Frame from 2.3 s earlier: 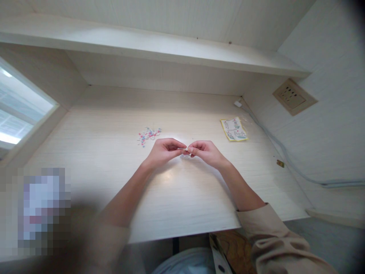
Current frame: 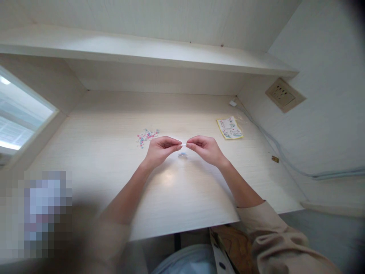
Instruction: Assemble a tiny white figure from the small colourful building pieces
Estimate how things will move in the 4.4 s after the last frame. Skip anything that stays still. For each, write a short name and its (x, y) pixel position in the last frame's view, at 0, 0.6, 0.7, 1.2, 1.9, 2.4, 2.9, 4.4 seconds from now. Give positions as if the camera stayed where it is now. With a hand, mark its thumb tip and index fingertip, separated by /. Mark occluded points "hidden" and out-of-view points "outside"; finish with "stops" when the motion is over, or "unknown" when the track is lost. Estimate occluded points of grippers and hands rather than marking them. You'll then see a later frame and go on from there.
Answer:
left hand: (182, 148)/(179, 145) (181, 153)/(181, 151) (181, 154)/(182, 151) (180, 154)/(182, 151) (180, 155)/(182, 152) (181, 155)/(184, 155) (181, 155)/(185, 157) (183, 160)/(185, 153)
right hand: (188, 145)/(187, 145) (188, 154)/(184, 152) (188, 154)/(185, 152) (189, 154)/(185, 153) (188, 155)/(184, 154) (188, 156)/(184, 154) (187, 156)/(184, 156) (189, 160)/(184, 152)

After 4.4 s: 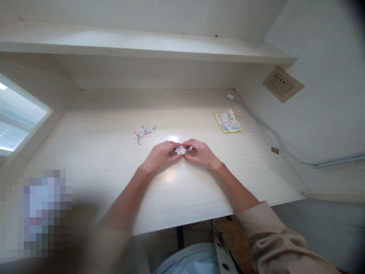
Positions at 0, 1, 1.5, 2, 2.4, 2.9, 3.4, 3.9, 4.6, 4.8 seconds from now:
white partly built block figure: (181, 151) (179, 145) stops
left hand: (180, 154)/(183, 148) (180, 152)/(177, 141) (178, 145)/(177, 141) (178, 145)/(177, 143) (178, 146)/(177, 144) (177, 147)/(177, 146) (176, 147)/(177, 143) (177, 151)/(174, 141) stops
right hand: (187, 154)/(181, 147) (183, 152)/(182, 140) (184, 148)/(182, 139) (183, 146)/(182, 143) (183, 146)/(182, 144) (182, 147)/(180, 144) (183, 149)/(179, 143) (182, 151)/(182, 141) stops

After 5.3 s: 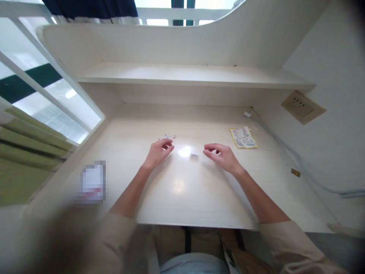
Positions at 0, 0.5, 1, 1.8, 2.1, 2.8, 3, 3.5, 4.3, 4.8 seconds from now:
left hand: (173, 147)/(173, 143) (163, 146)/(165, 146) (167, 143)/(166, 144) (167, 141)/(168, 143) (172, 140)/(173, 143) (180, 144)/(178, 146) (178, 144)/(177, 146) (173, 143)/(173, 147) (173, 145)/(172, 144) (172, 145)/(170, 142)
right hand: (205, 153)/(203, 148) (174, 146)/(172, 147) (172, 144)/(171, 146) (168, 143)/(168, 142) (171, 142)/(174, 142) (177, 145)/(178, 144) (177, 145)/(176, 145) (176, 144)/(175, 144) (178, 143)/(175, 144) (179, 142)/(176, 143)

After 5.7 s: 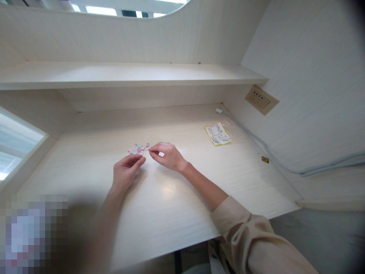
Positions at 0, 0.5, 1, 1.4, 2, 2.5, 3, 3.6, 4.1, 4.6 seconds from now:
left hand: (144, 160)/(142, 157) (144, 160)/(141, 157) (143, 159)/(141, 158) (144, 160)/(142, 158) (145, 162)/(143, 161) (144, 161)/(142, 161) (145, 161)/(142, 161) (144, 161)/(142, 161) (147, 159)/(144, 158) (143, 153)/(142, 149)
right hand: (152, 153)/(148, 154) (152, 153)/(148, 154) (152, 152)/(148, 153) (152, 152)/(148, 153) (154, 150)/(151, 151) (155, 151)/(151, 152) (155, 150)/(152, 152) (154, 150)/(151, 153) (157, 149)/(154, 147) (156, 153)/(154, 149)

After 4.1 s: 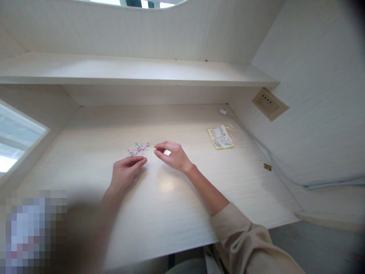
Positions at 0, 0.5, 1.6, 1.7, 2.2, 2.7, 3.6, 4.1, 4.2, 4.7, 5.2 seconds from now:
left hand: (146, 161)/(143, 158) (142, 156)/(141, 151) (133, 162)/(134, 157) (134, 161)/(135, 156) (137, 161)/(137, 157) (131, 162)/(131, 157) (130, 162)/(130, 157) (130, 162)/(130, 157) (130, 162)/(130, 157) (127, 163)/(127, 159) (120, 168)/(121, 164)
right hand: (157, 152)/(154, 149) (155, 157)/(153, 152) (146, 161)/(145, 156) (146, 160)/(146, 156) (147, 160)/(146, 155) (148, 152)/(145, 150) (143, 152)/(142, 153) (142, 152)/(142, 154) (142, 153)/(142, 154) (142, 152)/(142, 153) (130, 164)/(134, 165)

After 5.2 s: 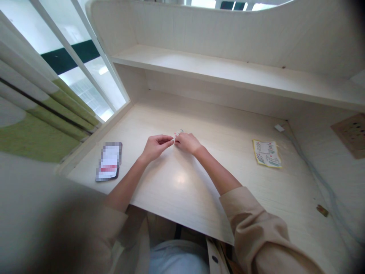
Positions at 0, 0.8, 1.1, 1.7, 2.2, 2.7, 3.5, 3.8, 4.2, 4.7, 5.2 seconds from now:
tiny pale building piece: hidden hidden hidden hidden hidden (179, 138) (197, 143) (201, 144) (204, 145) (205, 146) (207, 147)
left hand: (175, 142)/(173, 139) (177, 142)/(175, 139) (176, 142)/(173, 138) (174, 142)/(172, 139) (174, 142)/(172, 139) (178, 144)/(176, 140) (193, 146)/(191, 143) (200, 148)/(198, 145) (204, 149)/(203, 145) (205, 149)/(204, 146) (206, 151)/(207, 149)
right hand: (176, 143)/(177, 145) (179, 142)/(178, 142) (177, 141)/(177, 142) (178, 141)/(178, 144) (179, 142)/(180, 144) (181, 139)/(179, 141) (200, 143)/(198, 142) (204, 144)/(201, 144) (207, 145)/(204, 146) (207, 147)/(205, 145) (209, 148)/(207, 148)

